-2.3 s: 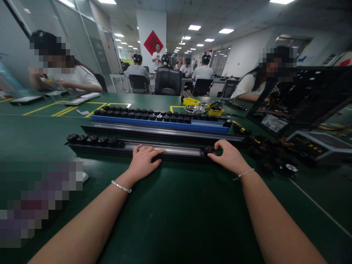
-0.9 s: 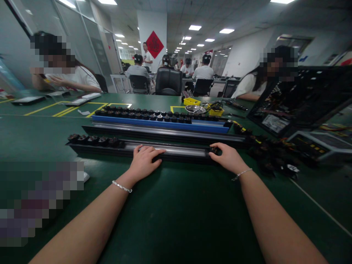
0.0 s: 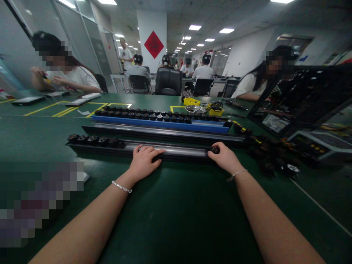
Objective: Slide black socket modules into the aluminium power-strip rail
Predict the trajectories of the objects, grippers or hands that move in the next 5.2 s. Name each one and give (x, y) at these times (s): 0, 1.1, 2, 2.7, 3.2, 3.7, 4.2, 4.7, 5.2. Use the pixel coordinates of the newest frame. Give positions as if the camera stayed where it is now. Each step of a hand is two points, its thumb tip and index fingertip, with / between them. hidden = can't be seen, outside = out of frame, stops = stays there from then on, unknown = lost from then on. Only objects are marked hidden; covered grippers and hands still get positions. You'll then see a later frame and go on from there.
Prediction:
black socket module: (215, 150) (219, 150) (226, 149) (236, 149) hidden hidden hidden hidden hidden
left hand: (160, 160)/(164, 151) (159, 159)/(164, 151) (159, 159)/(164, 151) (159, 159)/(163, 150) (134, 143)/(128, 135) (115, 143)/(105, 138) (116, 144)/(109, 140) (118, 142)/(110, 141) (119, 143)/(112, 142)
right hand: (209, 152)/(212, 148) (213, 152)/(215, 149) (220, 153)/(222, 150) (231, 152)/(235, 149) (272, 166)/(274, 169) (276, 172)/(277, 173) (246, 152)/(247, 146) (209, 150)/(206, 145) (209, 150)/(206, 146)

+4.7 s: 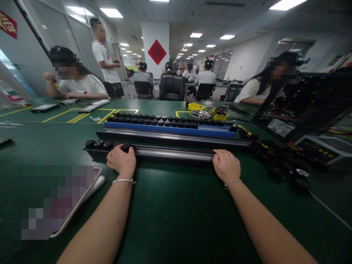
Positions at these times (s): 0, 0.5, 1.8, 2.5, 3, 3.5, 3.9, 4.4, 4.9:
black socket module: (125, 147) (127, 147) (133, 147) (135, 147) (135, 147) (135, 147) (139, 148) stops
left hand: (131, 147)/(123, 146) (131, 148)/(125, 147) (137, 148)/(131, 146) (138, 148)/(133, 146) (139, 148)/(133, 146) (138, 148)/(133, 146) (142, 148)/(137, 147) stops

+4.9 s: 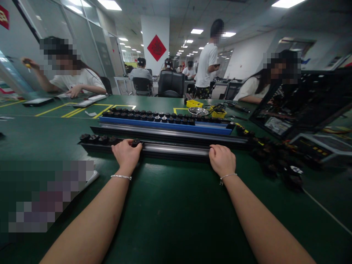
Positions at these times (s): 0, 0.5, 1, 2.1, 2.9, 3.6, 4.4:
black socket module: (136, 142) (136, 142) (139, 143) (142, 143) (144, 143) stops
left hand: (140, 144)/(134, 143) (140, 144)/(134, 143) (143, 144)/(137, 143) (146, 144)/(140, 144) (146, 144)/(141, 144) stops

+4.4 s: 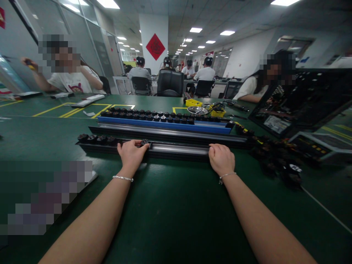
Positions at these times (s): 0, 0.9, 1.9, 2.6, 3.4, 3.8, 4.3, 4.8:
black socket module: (145, 143) (147, 143) (147, 144) (149, 144) (151, 145) (152, 145) stops
left hand: (147, 143)/(142, 144) (149, 144)/(144, 144) (141, 145)/(144, 146) (142, 145)/(146, 146) (143, 145)/(147, 145) stops

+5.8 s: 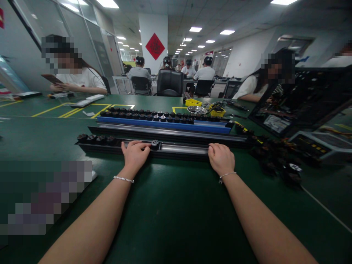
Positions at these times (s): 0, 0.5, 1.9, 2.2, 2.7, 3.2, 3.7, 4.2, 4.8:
black socket module: (155, 144) (156, 145) (159, 145) (159, 145) (161, 145) (161, 145) stops
left hand: (147, 146)/(150, 145) (148, 147)/(151, 145) (152, 148)/(154, 146) (152, 148)/(155, 146) (153, 148)/(156, 146) (155, 148)/(157, 147) (157, 149)/(159, 147) stops

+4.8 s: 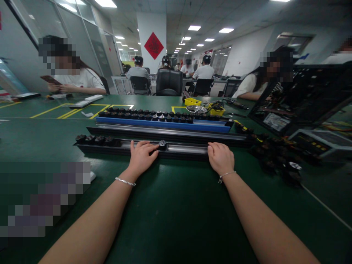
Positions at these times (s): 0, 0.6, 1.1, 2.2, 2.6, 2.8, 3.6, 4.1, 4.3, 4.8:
black socket module: (163, 145) (164, 146) (165, 145) (169, 141) stops
left hand: (158, 151)/(159, 147) (159, 152)/(161, 147) (159, 153)/(161, 147) (157, 159)/(159, 148) (157, 160)/(160, 149) (157, 160)/(160, 149) (159, 156)/(161, 150) stops
right hand: (210, 147)/(208, 144) (210, 147)/(208, 143) (195, 157)/(196, 155) (198, 159)/(194, 153) (184, 159)/(177, 152) (174, 157)/(168, 151) (174, 155)/(173, 152) stops

